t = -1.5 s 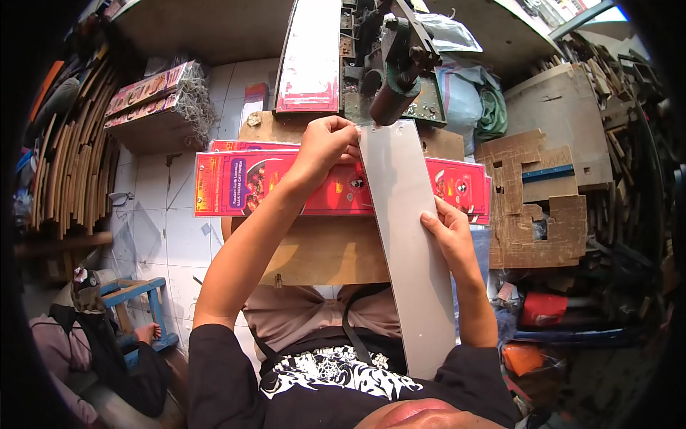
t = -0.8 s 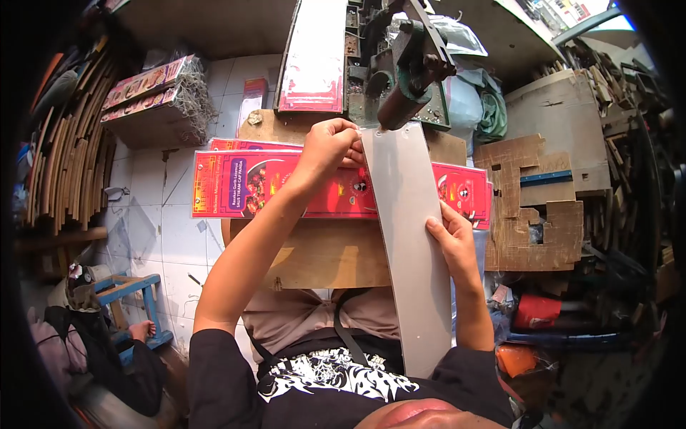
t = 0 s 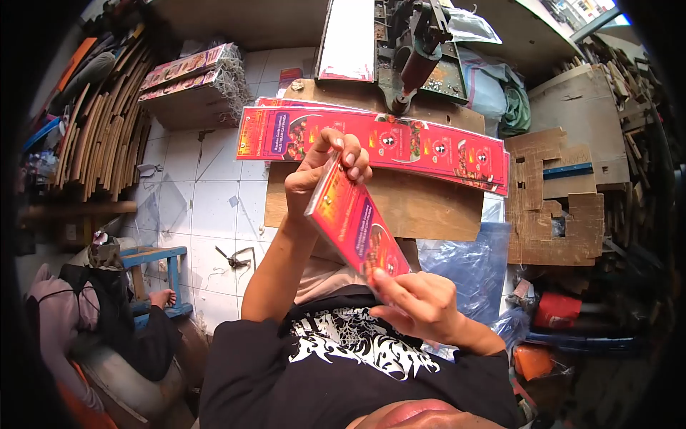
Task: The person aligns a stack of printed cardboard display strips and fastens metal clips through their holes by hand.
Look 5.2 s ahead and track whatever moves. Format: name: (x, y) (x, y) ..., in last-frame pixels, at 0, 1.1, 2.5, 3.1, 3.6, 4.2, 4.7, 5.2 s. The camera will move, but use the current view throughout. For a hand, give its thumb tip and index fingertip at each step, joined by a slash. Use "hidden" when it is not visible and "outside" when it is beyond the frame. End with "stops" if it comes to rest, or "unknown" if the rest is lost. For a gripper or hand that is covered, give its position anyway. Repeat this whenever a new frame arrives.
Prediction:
single red printed display strip with grey back: (375, 257) (422, 287) (393, 254) (389, 243) (353, 179) (381, 139) (390, 142) (387, 152)
left hand: (327, 161)/(338, 148) (346, 217)/(356, 196) (325, 187)/(330, 170) (317, 176)/(324, 168) (224, 172)/(227, 166) (237, 142)/(232, 142) (251, 108)/(258, 107) (259, 122)/(263, 114)
right hand: (379, 307)/(380, 275) (446, 261)/(458, 240) (416, 229)/(422, 211) (418, 226)/(421, 209) (507, 221)/(521, 213) (499, 168)/(511, 158) (508, 152)/(499, 151) (510, 165)/(503, 157)

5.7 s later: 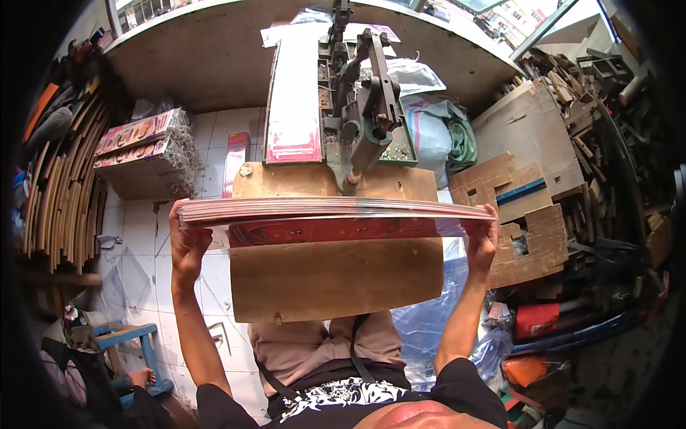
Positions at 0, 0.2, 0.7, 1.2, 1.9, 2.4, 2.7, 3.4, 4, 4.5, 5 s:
stack of red printed cardboard display strips: (339, 217) (340, 219) (355, 221) (346, 229) (336, 228) (316, 232) (310, 233) (306, 236) (304, 235) (306, 232) (317, 228)
left hand: (205, 232)/(187, 197) (209, 237)/(188, 202) (199, 207)/(202, 201) (200, 210)/(205, 203) (191, 214)/(203, 215) stops
right hand: (484, 225)/(486, 204) (482, 230)/(485, 207) (488, 208)/(481, 211) (484, 214)/(480, 210) (485, 218)/(478, 214) stops

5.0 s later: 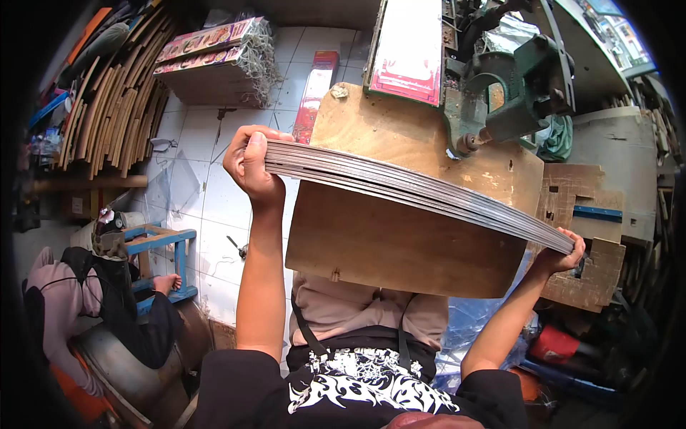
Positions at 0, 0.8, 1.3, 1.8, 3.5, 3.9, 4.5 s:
stack of red printed cardboard display strips: (420, 190) (469, 208) (466, 204) (461, 205) (457, 202) (456, 204) (462, 205)

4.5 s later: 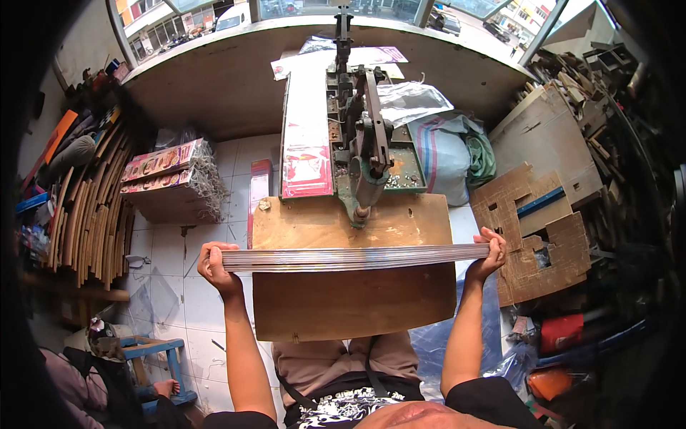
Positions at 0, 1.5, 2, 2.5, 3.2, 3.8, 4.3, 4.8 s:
right hand: (496, 241)/(490, 232) (496, 241)/(498, 227) (498, 242)/(506, 226) (495, 242)/(492, 229) (497, 242)/(492, 232) (495, 242)/(485, 240) stops

